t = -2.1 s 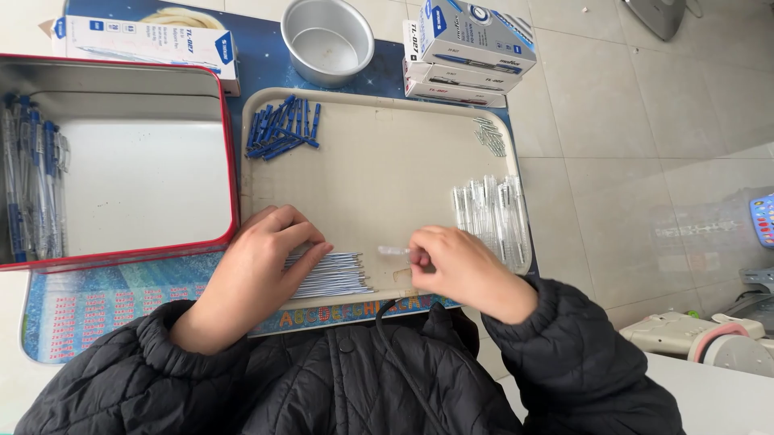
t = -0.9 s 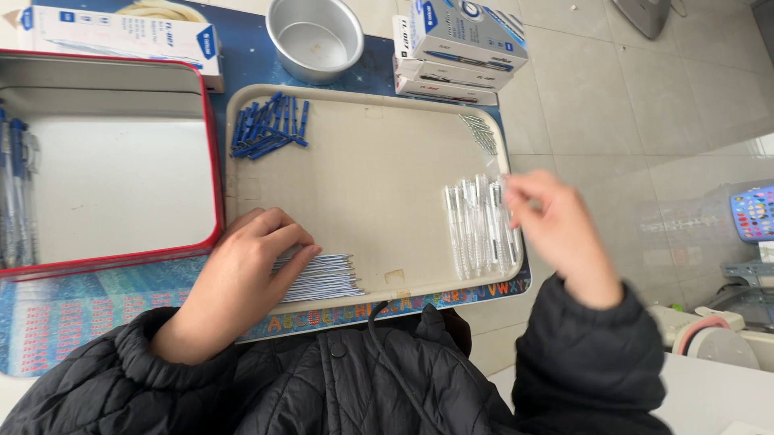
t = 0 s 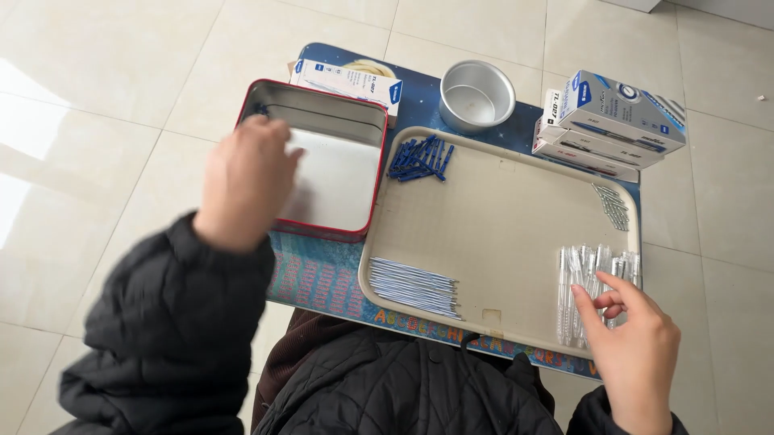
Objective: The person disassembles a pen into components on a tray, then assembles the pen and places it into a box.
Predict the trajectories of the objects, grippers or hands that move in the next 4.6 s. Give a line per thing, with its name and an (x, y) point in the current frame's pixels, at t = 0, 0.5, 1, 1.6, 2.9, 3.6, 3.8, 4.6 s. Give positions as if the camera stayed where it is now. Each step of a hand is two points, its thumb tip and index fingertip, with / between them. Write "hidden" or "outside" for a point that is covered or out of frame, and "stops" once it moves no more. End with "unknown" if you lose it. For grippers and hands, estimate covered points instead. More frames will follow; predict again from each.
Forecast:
clear pen barrel: hidden hidden (434, 236) (495, 296) (532, 297) (527, 298) (530, 302) (544, 283)
blue pen clicker: hidden hidden hidden hidden (464, 258) (449, 218) (450, 186) (463, 171)
left hand: (300, 154)/(282, 156) (265, 153)/(267, 138) (434, 239)/(436, 230) (468, 293)/(471, 287) (466, 242)/(459, 254) (441, 244)/(455, 241) (426, 228)/(453, 205) (458, 274)/(470, 275)
right hand: (578, 291)/(595, 276) (541, 288)/(547, 276) (529, 304)/(539, 286) (499, 310)/(506, 291) (523, 305)/(528, 291) (524, 304)/(526, 292) (524, 307)/(526, 293) (566, 281)/(547, 285)

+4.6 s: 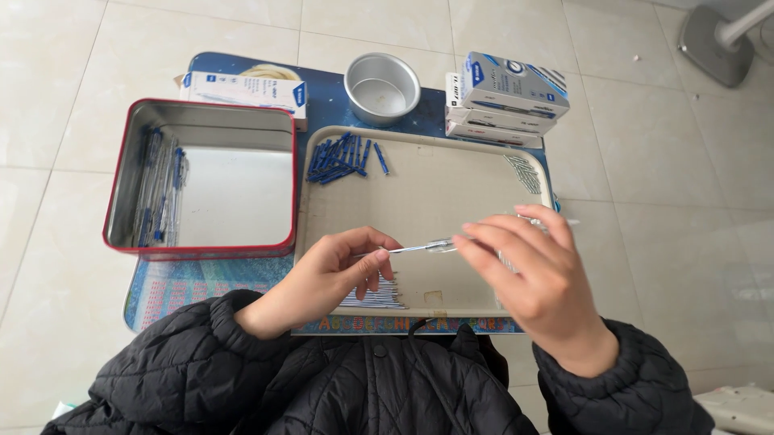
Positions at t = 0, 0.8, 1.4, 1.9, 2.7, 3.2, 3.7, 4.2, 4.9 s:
clear pen barrel: (457, 244) (538, 215) (525, 169) (524, 234) hidden hidden hidden hidden hidden
clear pen barrel: hidden hidden hidden hidden hidden hidden (220, 142) (416, 267) (412, 268)
striped ink refill: (402, 250) (363, 247) (353, 257) (359, 254) hidden hidden hidden hidden hidden
left hand: (384, 255)/(399, 253) (347, 249)/(344, 254) (316, 271)/(334, 257) (315, 278)/(341, 258) (332, 267)/(371, 253) (192, 194)/(187, 193) (221, 164)/(216, 155) (424, 288)/(420, 254) (393, 268)/(385, 268)
right hand: (475, 237)/(460, 246) (511, 210)/(512, 210) (510, 177)/(524, 165) (528, 250)/(535, 238) (472, 271)/(471, 261) (457, 278)/(454, 269) (446, 271)/(447, 261) (428, 276)/(424, 250) (417, 273)/(420, 257)

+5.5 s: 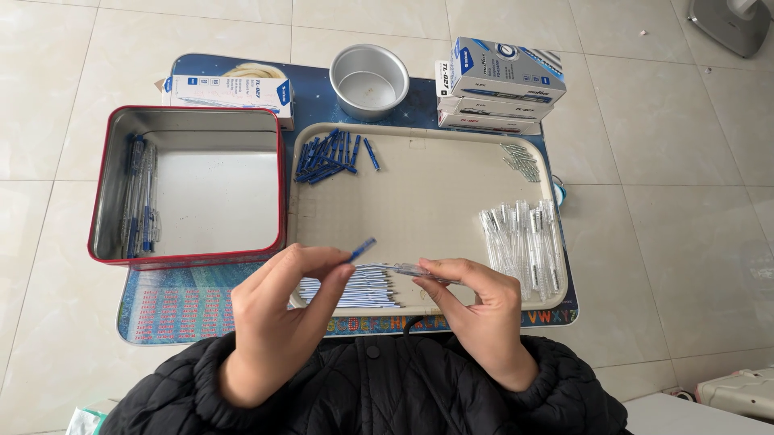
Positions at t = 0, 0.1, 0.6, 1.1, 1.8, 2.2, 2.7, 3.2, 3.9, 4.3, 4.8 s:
clear pen barrel: (423, 273) (424, 268) (422, 262) (421, 247) (468, 248) (528, 176) (538, 196) (537, 239) hidden hidden hidden
clear pen barrel: hidden hidden hidden hidden hidden hidden hidden hidden (204, 172) (175, 213) (175, 213)
blue pen clicker: (360, 250) (362, 246) (335, 182) (323, 181) stops
striped ink refill: hidden hidden hidden (392, 251) (386, 251) (357, 248) (356, 259) hidden hidden hidden hidden
left hand: (343, 262)/(342, 265) (341, 265)/(341, 265) (308, 220)/(325, 218) (374, 250)/(395, 247) (361, 259)/(370, 264) (343, 257)/(340, 256) (319, 276)/(341, 258) (295, 279)/(325, 248) (172, 213)/(186, 209) (291, 257)/(296, 246) (369, 286)/(367, 279)
right hand: (417, 282)/(422, 264) (419, 278)/(424, 261) (435, 262)/(424, 254) (440, 235)/(419, 237) (443, 251)/(439, 257) (513, 183)/(530, 197) (551, 216)/(534, 211) (520, 245)/(529, 236) (439, 281)/(440, 257) (433, 280)/(437, 260) (424, 281)/(418, 254)

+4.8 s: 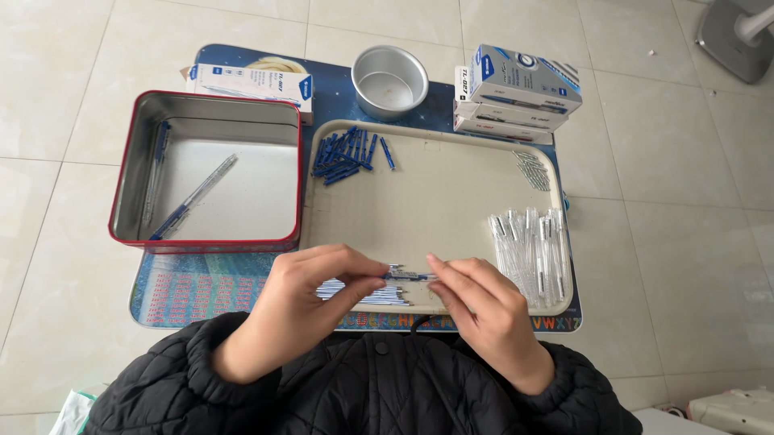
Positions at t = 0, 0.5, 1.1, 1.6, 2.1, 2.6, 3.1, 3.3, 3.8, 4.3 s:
clear pen barrel: (417, 277) (419, 279) (442, 270) (444, 264) (437, 262) (457, 241) (448, 253) (538, 189) (536, 161) (529, 241)
blue pen clicker: hidden hidden (400, 258) (367, 203) (374, 181) stops
striped ink refill: hidden hidden hidden hidden hidden (404, 255) (394, 250) (370, 245) (360, 249) hidden
left hand: (383, 284)/(382, 277) (392, 284)/(382, 282) (372, 256)/(360, 271) (346, 222)/(358, 221) (393, 220)/(400, 211) (381, 258)/(386, 270) (373, 258)/(376, 257) (339, 249)/(346, 261) (329, 266)/(344, 255) (315, 268)/(356, 253)
right hand: (435, 282)/(431, 255) (430, 281)/(427, 266) (438, 279)/(442, 257) (446, 271)/(444, 255) (450, 262)/(440, 253) (494, 225)/(468, 224) (443, 253)/(431, 255) (511, 184)/(514, 181) (544, 180)/(547, 193) (532, 257)/(532, 242)

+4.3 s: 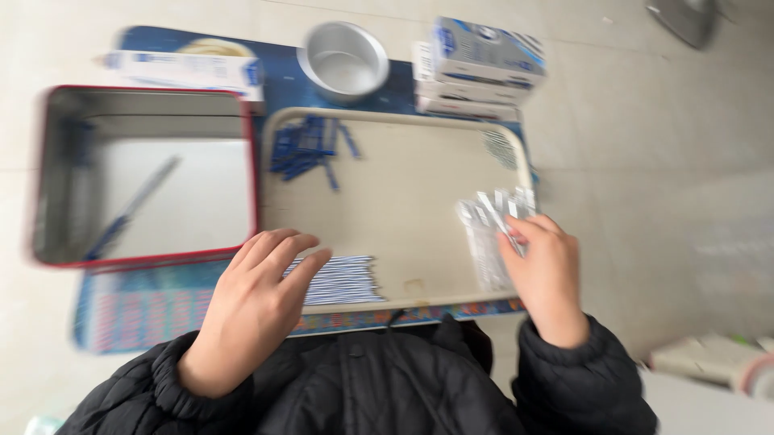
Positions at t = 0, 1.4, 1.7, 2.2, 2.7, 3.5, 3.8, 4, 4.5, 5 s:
clear pen barrel: (501, 222) (463, 226) stops
clear pen barrel: (133, 208) (401, 265) (400, 264) (400, 262) (415, 255) (428, 242) (488, 226) (500, 225) (535, 180) (519, 133)
blue pen clicker: hidden hidden hidden (361, 261) (332, 208) (324, 182) stops
striped ink refill: hidden hidden hidden hidden hidden (389, 248) (386, 239) (384, 240) (352, 229) (339, 232)
left hand: (279, 273)/(322, 253) (363, 275)/(359, 259) (363, 272)/(363, 269) (344, 263)/(336, 263) (314, 238)/(315, 235) (367, 255)/(379, 245) (354, 249)/(364, 248) (351, 251)/(361, 247) (326, 238)/(334, 237) (305, 268)/(321, 249)
right hand: (505, 237)/(504, 222) (425, 268)/(416, 259) (424, 267)/(413, 258) (414, 268)/(411, 258) (426, 261)/(425, 251) (446, 243)/(440, 253) (515, 216)/(508, 220) (491, 229)/(494, 212) (500, 161)/(513, 180) (521, 149)/(515, 157)

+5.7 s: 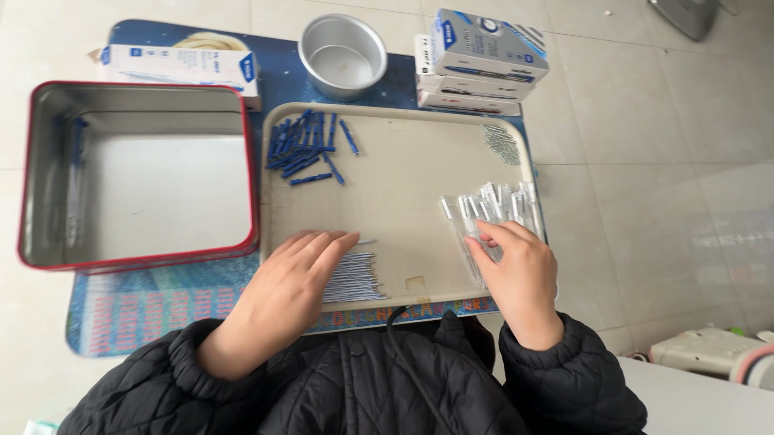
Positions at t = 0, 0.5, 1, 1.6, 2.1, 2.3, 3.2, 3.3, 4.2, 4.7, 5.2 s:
clear pen barrel: (76, 181) (76, 181) (195, 218) (399, 281) (423, 269) (409, 272) (421, 257) (433, 251) (410, 258) (439, 279) (516, 155)
blue pen clicker: hidden hidden hidden hidden hidden hidden (353, 246) (337, 225) (326, 187) stops
striped ink refill: hidden hidden hidden hidden hidden hidden hidden (376, 236) (382, 243) (390, 260) (341, 241)
left hand: (311, 277)/(354, 239) (251, 231)/(267, 186) (115, 173)/(123, 167) (412, 287)/(411, 285) (367, 271)/(367, 235) (364, 268)/(365, 262) (314, 239)/(316, 246) (291, 238)/(295, 235) (371, 253)/(377, 257) (372, 269)/(382, 260) (308, 259)/(322, 235)
right hand: (473, 242)/(477, 236) (452, 245)/(452, 237) (441, 254)/(441, 244) (409, 291)/(403, 264) (420, 273)/(408, 254) (414, 277)/(402, 261) (423, 265)/(414, 246) (432, 260)/(423, 240) (452, 235)/(427, 232) (423, 263)/(412, 258) (495, 160)/(499, 165)

